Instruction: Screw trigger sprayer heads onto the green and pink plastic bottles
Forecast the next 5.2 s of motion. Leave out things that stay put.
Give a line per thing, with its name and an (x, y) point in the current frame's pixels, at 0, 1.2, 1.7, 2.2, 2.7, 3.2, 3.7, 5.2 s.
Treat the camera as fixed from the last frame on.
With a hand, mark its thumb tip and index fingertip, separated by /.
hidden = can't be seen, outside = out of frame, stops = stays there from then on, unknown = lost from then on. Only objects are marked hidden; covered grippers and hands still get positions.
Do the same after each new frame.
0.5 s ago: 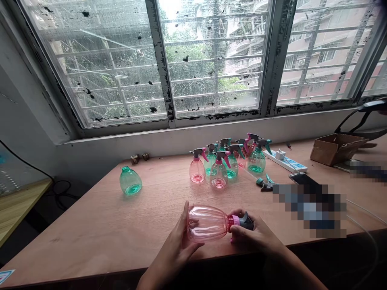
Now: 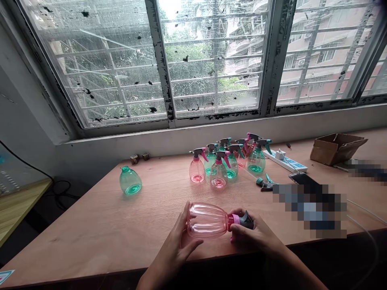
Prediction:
left hand: (200, 239)/(188, 202) (196, 229)/(193, 204) (190, 222)/(194, 209) (193, 228)/(191, 205) (192, 226)/(192, 210) (191, 227)/(191, 211) (194, 230)/(192, 205) (198, 236)/(190, 204)

